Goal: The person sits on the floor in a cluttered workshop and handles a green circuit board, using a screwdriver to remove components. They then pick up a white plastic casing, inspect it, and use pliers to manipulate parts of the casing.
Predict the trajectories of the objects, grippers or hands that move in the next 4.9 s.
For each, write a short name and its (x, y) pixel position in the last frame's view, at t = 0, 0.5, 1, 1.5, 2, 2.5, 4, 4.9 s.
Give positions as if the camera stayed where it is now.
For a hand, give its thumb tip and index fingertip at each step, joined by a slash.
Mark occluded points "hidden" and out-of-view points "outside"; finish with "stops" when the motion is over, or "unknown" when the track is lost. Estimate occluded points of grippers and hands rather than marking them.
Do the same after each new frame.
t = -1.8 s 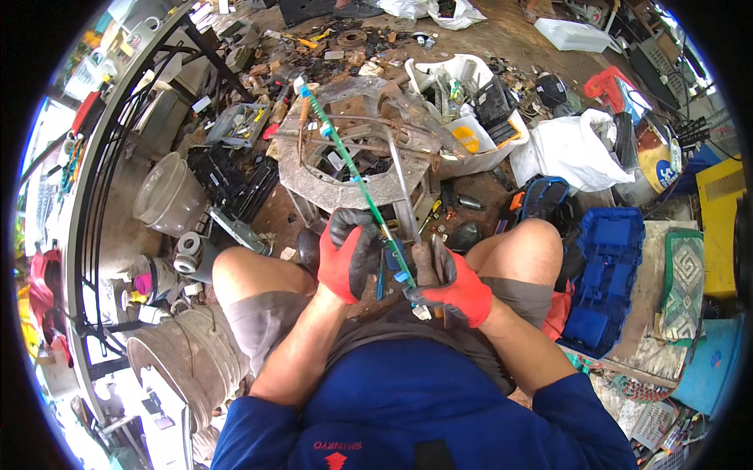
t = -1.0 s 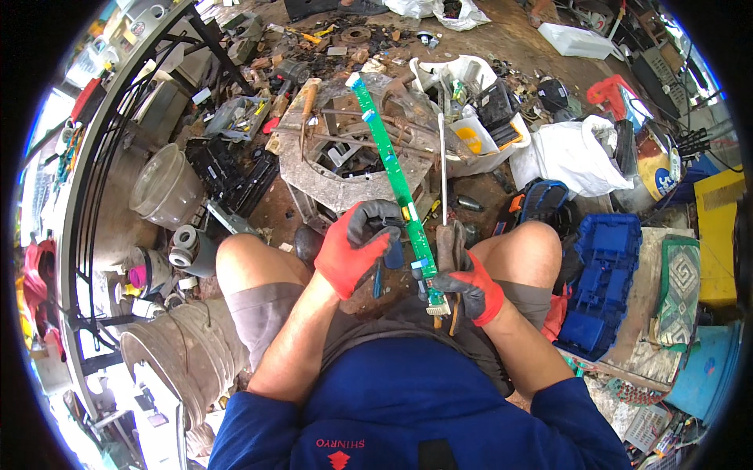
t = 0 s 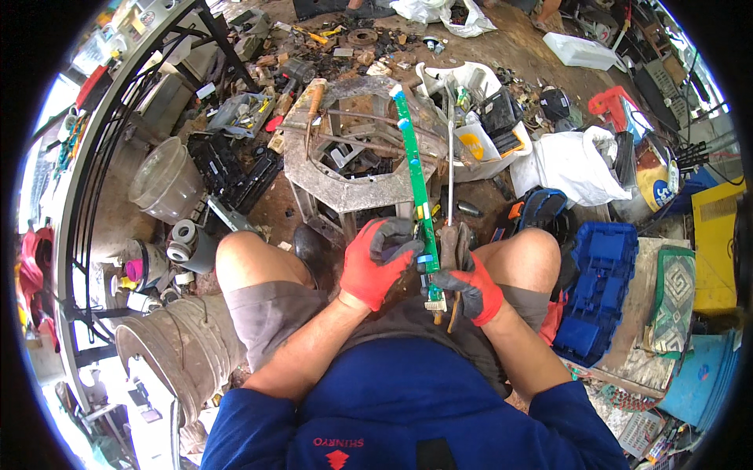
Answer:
long green circuit board: (420, 195) (404, 199) (410, 200) (405, 193) (399, 202) (404, 203) (403, 208) (419, 198)
left hand: (410, 255)/(403, 228) (394, 238)/(388, 214) (412, 250)/(401, 237) (412, 254)/(404, 239) (402, 243)/(395, 231) (404, 245)/(397, 231) (392, 240)/(399, 217) (417, 263)/(409, 240)
right hand: (436, 277)/(427, 253) (441, 292)/(423, 263) (445, 287)/(428, 262) (447, 288)/(428, 266) (446, 293)/(423, 272) (443, 292)/(424, 271) (462, 290)/(426, 264) (458, 276)/(429, 270)

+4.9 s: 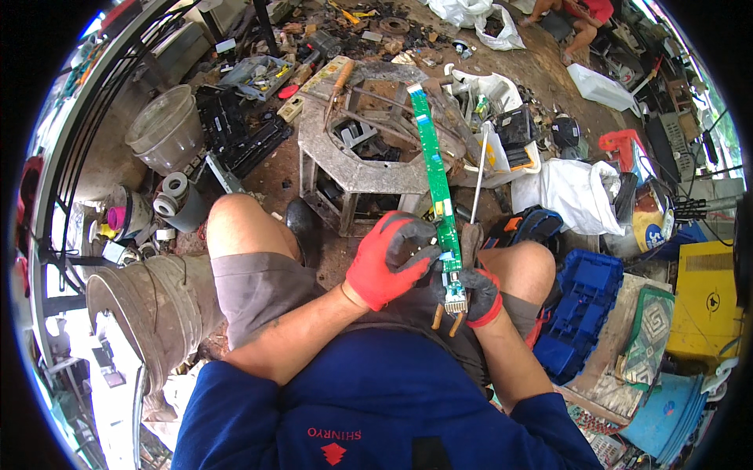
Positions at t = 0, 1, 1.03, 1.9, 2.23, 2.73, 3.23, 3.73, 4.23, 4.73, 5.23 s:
long green circuit board: (440, 193) (421, 204) (421, 204) (427, 199) (420, 199) (423, 203) (423, 206) (423, 205) (395, 215) (280, 181) (249, 171)
long wooden-handled screwdriver: (474, 211) (454, 221) (455, 220) (461, 218) (458, 220) (456, 219) (454, 219) (458, 218) (437, 223) (401, 173) (361, 163)
orange-handled pliers: (453, 303) (448, 308) (448, 308) (449, 307) (448, 307) (448, 307) (447, 307) (447, 307) (447, 310) (440, 220) (403, 180)
left hand: (429, 256)/(428, 232) (412, 224)/(414, 207) (411, 224)/(413, 207) (420, 249)/(418, 230) (414, 238)/(413, 226) (420, 255)/(420, 236) (417, 255)/(418, 234) (416, 249)/(414, 235) (375, 201)/(412, 203) (258, 158)/(288, 151) (243, 160)/(267, 150)
right hand: (463, 276)/(433, 265) (449, 298)/(428, 263) (449, 297)/(428, 263) (450, 292)/(429, 264) (450, 295)/(429, 264) (447, 294)/(427, 266) (445, 294)/(426, 265) (444, 290)/(424, 268) (441, 309)/(415, 277) (416, 218)/(420, 188) (380, 188)/(385, 159)

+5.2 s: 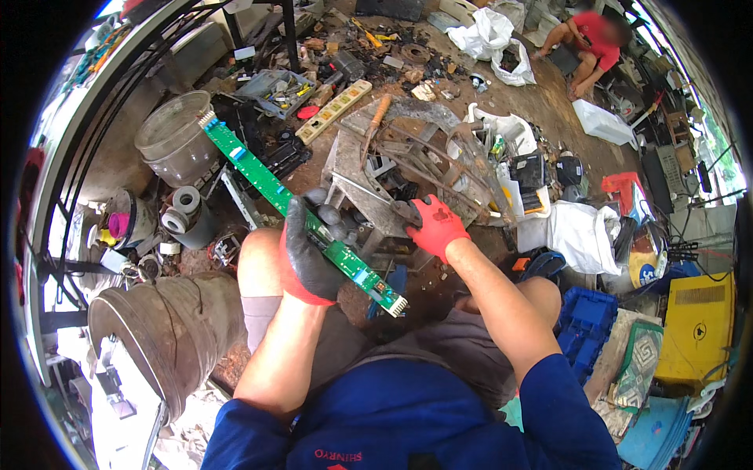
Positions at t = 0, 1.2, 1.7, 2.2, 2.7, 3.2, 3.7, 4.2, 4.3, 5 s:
long green circuit board: (300, 215) (311, 209) (333, 206) (393, 254) (415, 269) (411, 268) (408, 271) (408, 277) stops
long wooden-handled screwdriver: (388, 201) (438, 180) stops
orange-handled pliers: (431, 223) (461, 201) (465, 211) (468, 220) stops
small black capacitor: hidden hidden hidden (397, 275) (414, 280) (408, 271) (409, 292) (410, 290) (406, 301) (412, 288)
left hand: (294, 202)/(320, 194) (311, 200)/(337, 196) (342, 209)/(367, 211) (383, 232)/(418, 252) (408, 236)/(443, 256) (410, 235)/(440, 255) (404, 240)/(430, 253) (404, 246)/(427, 255) (406, 250)/(425, 255) (420, 272)/(431, 263)
right hand: (411, 230)/(415, 201) (447, 204)/(464, 184) (433, 219)/(436, 185) (406, 297)/(405, 259) (428, 267)/(424, 253) (416, 277)/(417, 258) (413, 303)/(412, 281) (414, 307)/(412, 287) (412, 309)/(411, 290) (417, 297)/(418, 278)

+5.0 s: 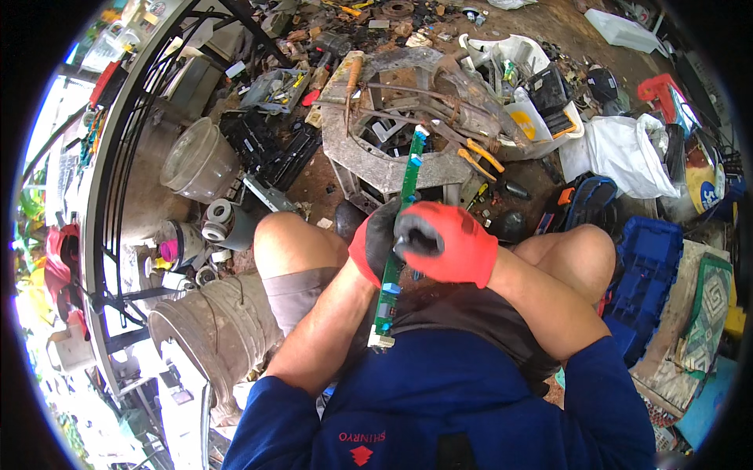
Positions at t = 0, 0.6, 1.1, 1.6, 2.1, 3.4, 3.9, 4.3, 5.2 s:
long green circuit board: (399, 235) (398, 240) (403, 239) (400, 240) (397, 241) (397, 239) (367, 191) (414, 164) (429, 181)
small black capacitor: (400, 243) (396, 241) (400, 241) (399, 245) hidden hidden (398, 184) (437, 158) (436, 164)
left hand: (414, 224)/(427, 212) (411, 225)/(425, 219) (422, 236)/(428, 221) (414, 232)/(426, 222) (413, 233)/(422, 223) (423, 235)/(426, 215) (395, 222)/(383, 175) (411, 183)/(430, 165) (426, 175)/(440, 162)
right hand: (408, 252)/(404, 231) (407, 239)/(402, 221) (407, 235)/(403, 214) (403, 248)/(396, 229) (405, 259)/(397, 238) (427, 233)/(408, 224) (423, 218)/(400, 168) (445, 175)/(439, 133) (447, 170)/(446, 144)

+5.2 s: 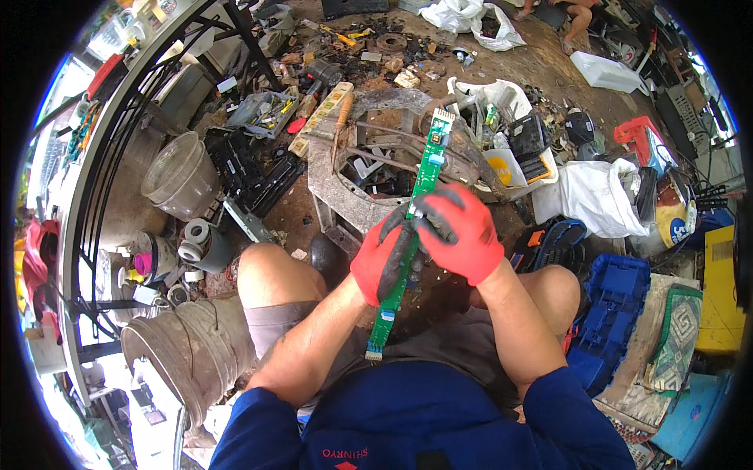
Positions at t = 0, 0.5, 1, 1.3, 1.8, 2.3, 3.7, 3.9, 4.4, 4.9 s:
small black capacitor: (420, 214) (422, 219) (441, 197) (441, 197) (442, 198) (432, 201) hidden (441, 193) stops
right hand: (429, 219)/(431, 195) (430, 223)/(432, 199) (442, 201)/(444, 186) (433, 229)/(434, 208) (446, 204)/(451, 182) (438, 212)/(444, 187) (443, 218)/(439, 201) (449, 209)/(449, 183) stops

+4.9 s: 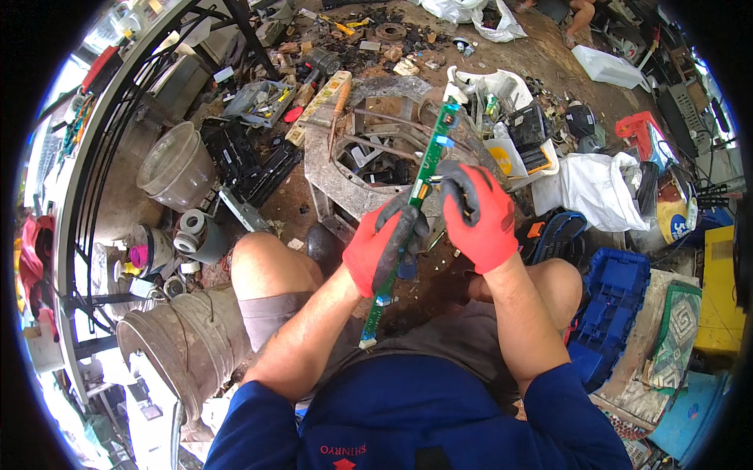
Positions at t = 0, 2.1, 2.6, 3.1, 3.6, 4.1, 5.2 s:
long green circuit board: (411, 217) (393, 194) (395, 205) (375, 197) (381, 189) (366, 187) (82, 377)
small black capacitor: (437, 179) (456, 226) (445, 234) (524, 296) (580, 344) hidden hidden
left hand: (411, 209)/(425, 207) (425, 218)/(426, 201) (421, 232)/(421, 215) (390, 209)/(398, 199) (385, 183)/(401, 180) (375, 184)/(388, 187) (84, 363)/(81, 349)
right hand: (449, 195)/(452, 169) (477, 219)/(450, 235) (463, 230)/(445, 245) (431, 221)/(430, 204) (573, 357)/(583, 340) outside (519, 270)/(520, 247)

